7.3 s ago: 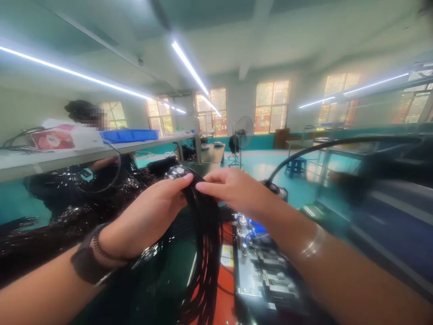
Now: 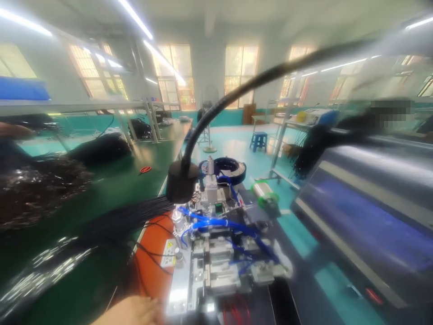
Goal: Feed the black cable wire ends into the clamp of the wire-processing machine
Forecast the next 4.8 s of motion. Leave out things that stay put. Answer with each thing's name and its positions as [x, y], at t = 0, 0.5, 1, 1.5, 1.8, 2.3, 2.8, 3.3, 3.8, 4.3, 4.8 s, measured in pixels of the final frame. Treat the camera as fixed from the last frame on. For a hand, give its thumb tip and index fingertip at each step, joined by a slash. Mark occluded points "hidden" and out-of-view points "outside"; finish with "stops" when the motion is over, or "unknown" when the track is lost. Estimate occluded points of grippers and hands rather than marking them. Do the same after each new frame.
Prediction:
bundle of black cables: [113, 274] [114, 283] [110, 292] [114, 303] [119, 304] [127, 302] [142, 288] [142, 288] [142, 292] stops

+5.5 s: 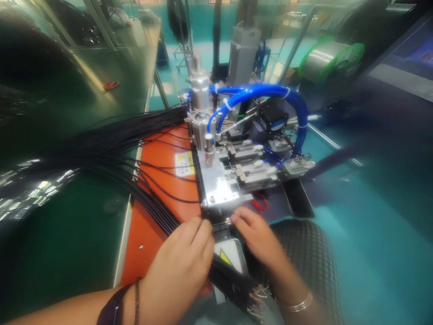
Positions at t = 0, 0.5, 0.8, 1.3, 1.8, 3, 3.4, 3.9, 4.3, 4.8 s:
bundle of black cables: [154, 208] [150, 203] [149, 196] [147, 202] [145, 204] [146, 201] [152, 198] [155, 196] stops
left hand: [199, 256]/[213, 232] [200, 267]/[208, 245] [197, 239]/[210, 231] [206, 247]/[221, 235] [202, 246]/[212, 244] [205, 239]/[206, 249] [208, 236]/[224, 223] [208, 232]/[230, 222] [209, 232]/[230, 222] [206, 235]/[230, 222]
right hand: [232, 215]/[235, 225] [240, 272]/[229, 265] [234, 254]/[225, 249] [225, 236]/[216, 235] [237, 239]/[233, 238] [229, 236]/[219, 238] [232, 219]/[233, 229] [235, 221]/[235, 230] [235, 219]/[234, 223] [235, 219]/[235, 223]

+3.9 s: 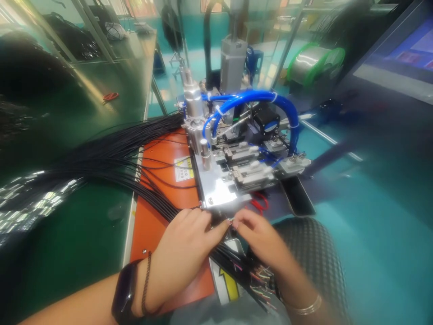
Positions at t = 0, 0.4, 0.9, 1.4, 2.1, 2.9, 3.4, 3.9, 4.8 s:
bundle of black cables: [156, 200] [157, 201] [157, 202] [157, 204] [154, 210] [151, 205] [147, 204] stops
left hand: [209, 234]/[229, 223] [210, 233]/[229, 222] [207, 237]/[230, 223] [209, 237]/[227, 224] [204, 259]/[209, 237] [197, 238]/[210, 233] [193, 245]/[210, 228] [206, 249]/[218, 238] [205, 234]/[211, 234]
right hand: [235, 222]/[235, 230] [235, 219]/[234, 224] [235, 219]/[235, 224] [235, 221]/[225, 214] [235, 220]/[234, 219] [238, 253]/[228, 241] [235, 245]/[225, 238] [212, 243]/[209, 243] [233, 223]/[228, 222]

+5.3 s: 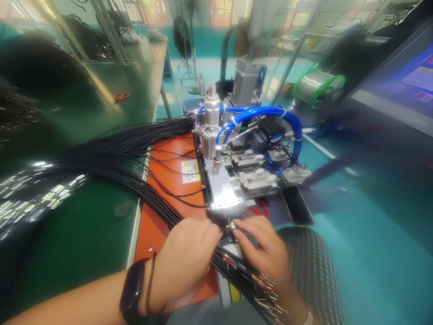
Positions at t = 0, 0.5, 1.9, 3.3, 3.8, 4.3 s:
bundle of black cables: [158, 204] [157, 203] [168, 200] [168, 205] stops
left hand: [208, 238]/[213, 247] [210, 239]/[212, 250] [217, 238]/[237, 228] [210, 243]/[234, 227] [212, 239]/[235, 226] [215, 239]/[231, 229]
right hand: [238, 231]/[233, 227] [235, 229]/[232, 234] [239, 226]/[240, 233] [239, 220]/[239, 228] stops

